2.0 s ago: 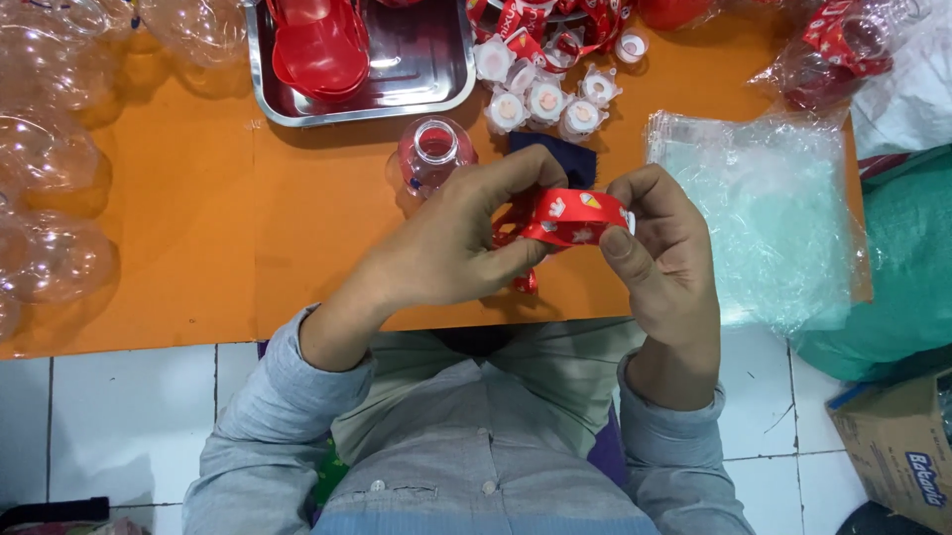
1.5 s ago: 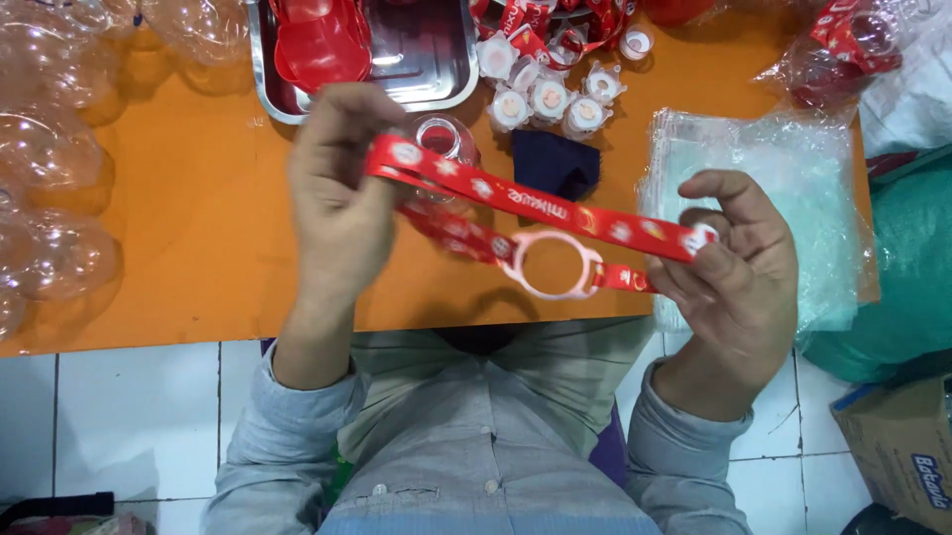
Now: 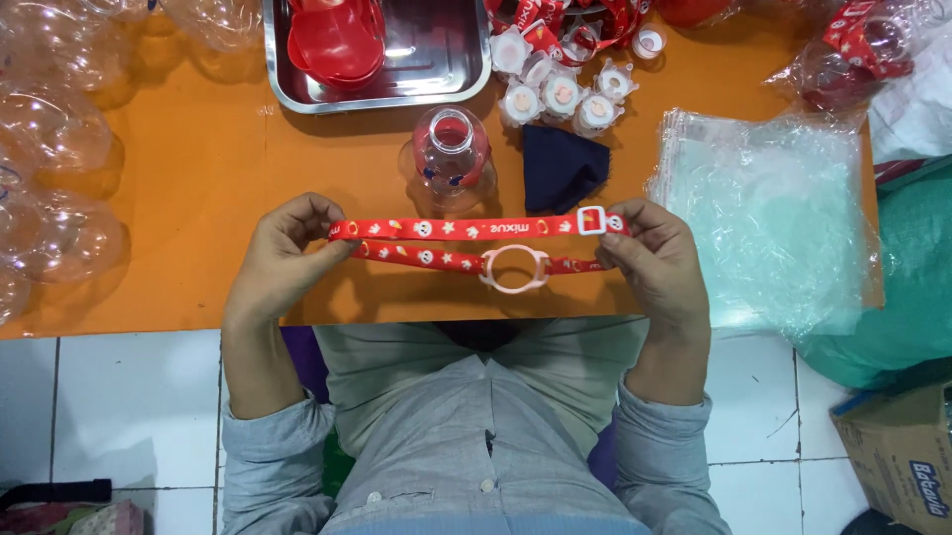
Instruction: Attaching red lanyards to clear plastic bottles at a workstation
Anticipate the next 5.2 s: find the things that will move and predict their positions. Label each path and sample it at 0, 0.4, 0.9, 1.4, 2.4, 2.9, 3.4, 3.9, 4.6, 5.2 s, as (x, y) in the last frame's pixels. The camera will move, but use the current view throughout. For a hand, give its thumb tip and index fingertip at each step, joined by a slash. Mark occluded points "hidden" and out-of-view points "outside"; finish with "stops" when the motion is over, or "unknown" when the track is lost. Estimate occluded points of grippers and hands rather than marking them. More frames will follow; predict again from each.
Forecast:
red printed lanyard with pink ring: (476, 244) (491, 261) (489, 252) (500, 258) (482, 248) (470, 226) (444, 227) (455, 225) (513, 243) (482, 230)
left hand: (354, 247)/(345, 226) (463, 286)/(463, 229) (505, 264)/(503, 255) (490, 238)/(486, 241) (434, 210)/(424, 233) (373, 234)/(359, 183) (294, 187)/(272, 166) (328, 168)/(319, 158) (516, 255)/(517, 219) (483, 233)/(483, 224)
right hand: (602, 236)/(605, 220) (527, 262)/(529, 237) (508, 291)/(511, 205) (493, 273)/(495, 229) (510, 269)/(517, 228) (588, 244)/(602, 203) (576, 260)/(591, 213) (590, 230)/(587, 231) (517, 244)/(516, 222) (491, 237)/(487, 185)

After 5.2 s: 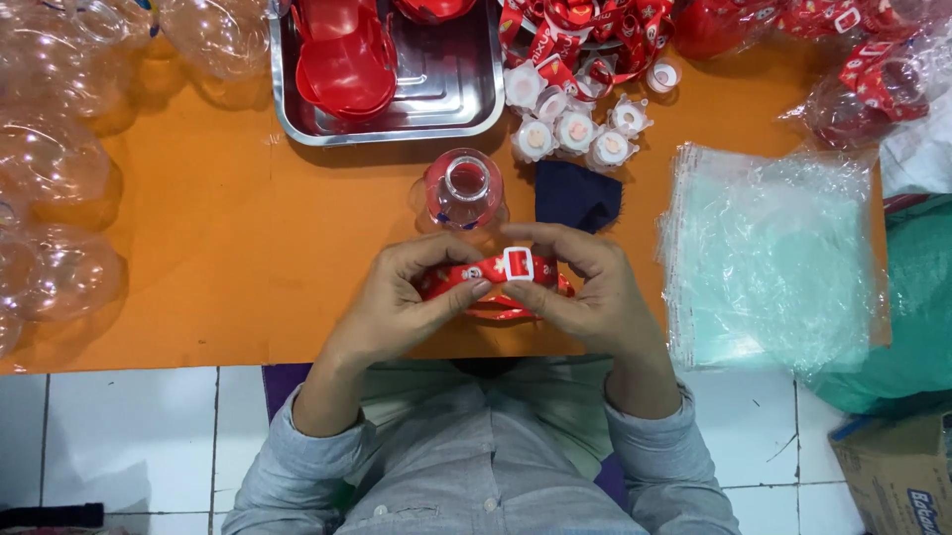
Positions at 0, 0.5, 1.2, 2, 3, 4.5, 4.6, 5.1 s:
red printed lanyard with pink ring: (494, 282) (498, 284) (472, 280) (429, 287) (454, 254) (473, 311) (473, 305) (468, 261)
left hand: (495, 286)/(494, 275) (470, 255)/(486, 261) (407, 286)/(420, 246) (413, 244)/(413, 225) (395, 227)/(413, 202) (444, 262)/(446, 263) (448, 252)/(449, 256) (454, 202)/(449, 191)
right hand: (504, 290)/(500, 234) (501, 292)/(499, 254) (529, 293)/(529, 255) (533, 293)/(524, 249) (537, 268)/(535, 235) (489, 264)/(498, 273) (494, 251)/(503, 257) (500, 192)/(506, 204)

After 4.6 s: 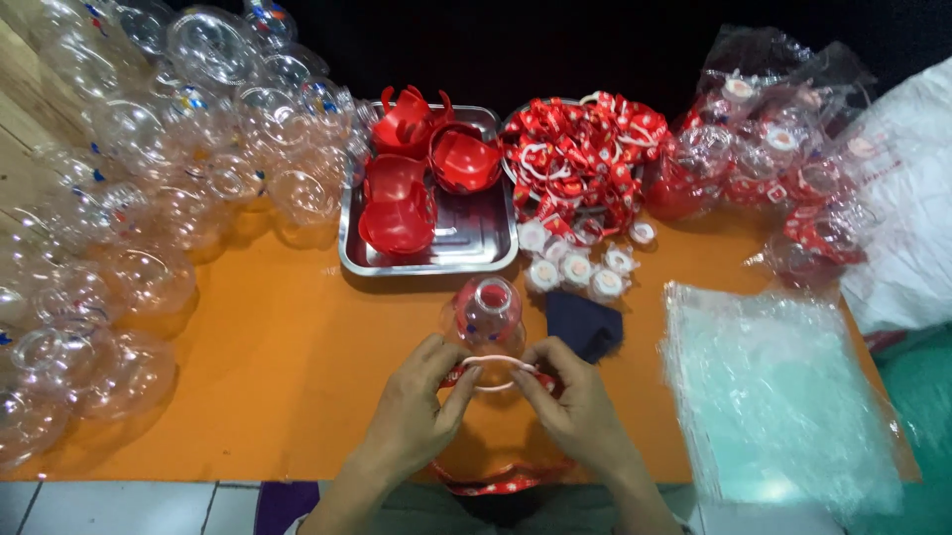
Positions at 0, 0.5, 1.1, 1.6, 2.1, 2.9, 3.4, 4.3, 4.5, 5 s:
red printed lanyard with pink ring: (497, 421) (495, 375) (502, 379) (502, 379) (505, 373) (491, 370) (496, 366) (488, 378) (494, 375) (505, 368)
left hand: (477, 370)/(476, 375) (486, 325)/(481, 317) (479, 356)/(477, 350) (471, 342)/(472, 346) (466, 362)/(490, 291) (466, 325)/(493, 325) (453, 314)/(485, 317) (469, 337)/(498, 349) (469, 353)/(494, 357) (414, 319)/(429, 298)
right hand: (514, 371)/(523, 377) (521, 319)/(526, 329) (526, 328)/(532, 336) (539, 324)/(536, 333) (570, 313)/(551, 306) (545, 340)/(533, 338) (544, 341)/(540, 325) (554, 351)/(536, 360) (570, 342)/(554, 361) (637, 348)/(613, 379)

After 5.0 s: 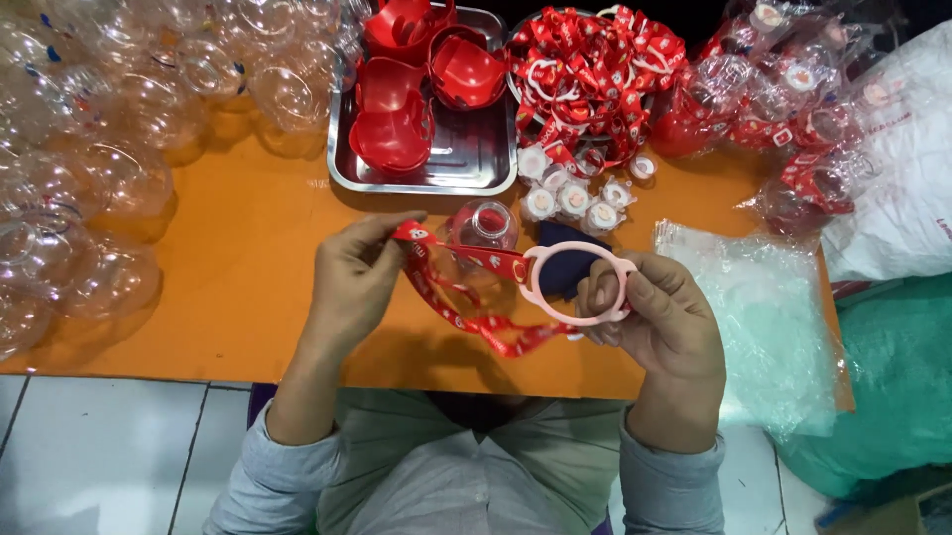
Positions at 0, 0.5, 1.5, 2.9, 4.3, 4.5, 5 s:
red printed lanyard with pink ring: (498, 290) (484, 333) (489, 313) (478, 305) (475, 303) (476, 304) (479, 313)
left hand: (408, 237)/(423, 216) (379, 335)/(386, 339) (477, 227)/(461, 246) (445, 215)/(441, 238) (452, 233)/(447, 261) (452, 227)/(439, 246) (451, 233)/(440, 237)
right hand: (631, 277)/(604, 305) (655, 255)/(629, 284) (527, 231)/(525, 246) (507, 233)/(500, 246) (506, 246)/(507, 252) (502, 264)/(511, 269) (510, 261)/(521, 260)

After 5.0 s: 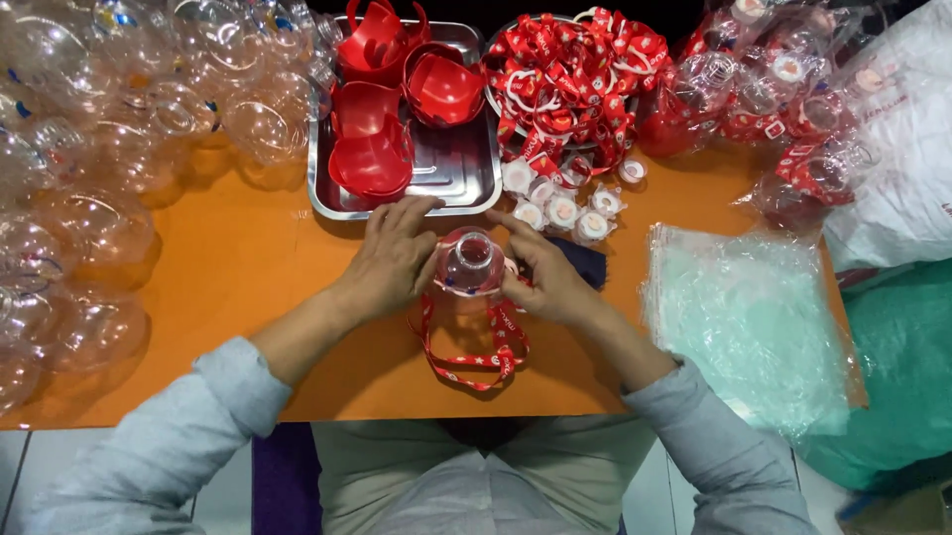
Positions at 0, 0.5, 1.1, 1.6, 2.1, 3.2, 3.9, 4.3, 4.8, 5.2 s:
red printed lanyard with pink ring: (472, 334) (471, 328) (472, 327) (454, 342) (447, 339) (467, 333) (463, 314) (460, 317) (468, 321) (456, 317)
clear plastic bottle with red trim: (470, 269) (470, 269) (470, 269) (471, 283) (471, 289) (467, 281) (460, 282) (449, 284) (456, 291) (445, 293)
left hand: (438, 254)/(427, 258) (434, 254)/(419, 255) (417, 253)/(415, 272) (429, 272)/(424, 297) (437, 295)/(429, 305) (409, 280)/(404, 294) (365, 279)/(362, 260) (364, 277)/(355, 248) (374, 335)/(374, 273) (342, 312)/(347, 270)
right hand: (499, 279)/(511, 278) (498, 274)/(500, 273) (521, 264)/(515, 258) (448, 325)/(469, 238) (454, 331)/(465, 250) (538, 289)/(538, 295) (587, 298)/(574, 277) (560, 308)/(568, 274) (581, 288)/(581, 273) (578, 292)/(581, 270)

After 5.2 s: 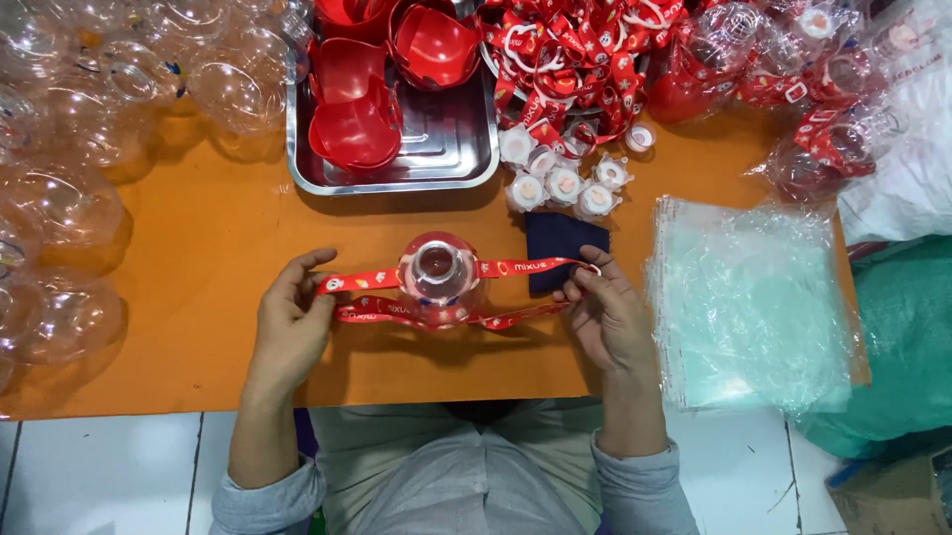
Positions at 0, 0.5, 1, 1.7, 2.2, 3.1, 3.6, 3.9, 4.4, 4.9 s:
left hand: (330, 297)/(334, 252) (347, 299)/(328, 249) (350, 342)/(358, 294) (368, 314)/(346, 273) (335, 311)/(345, 295) (383, 269)/(392, 260) (357, 261)/(368, 263) (348, 260)/(362, 257) (325, 270)/(309, 242) (330, 277)/(317, 251)
right hand: (580, 274)/(583, 250) (610, 272)/(596, 248) (579, 273)/(592, 237) (565, 285)/(588, 257) (579, 284)/(597, 263) (568, 286)/(577, 266) (572, 288)/(569, 269) (574, 287)/(571, 269) (584, 276)/(593, 254) (594, 270)/(598, 247)

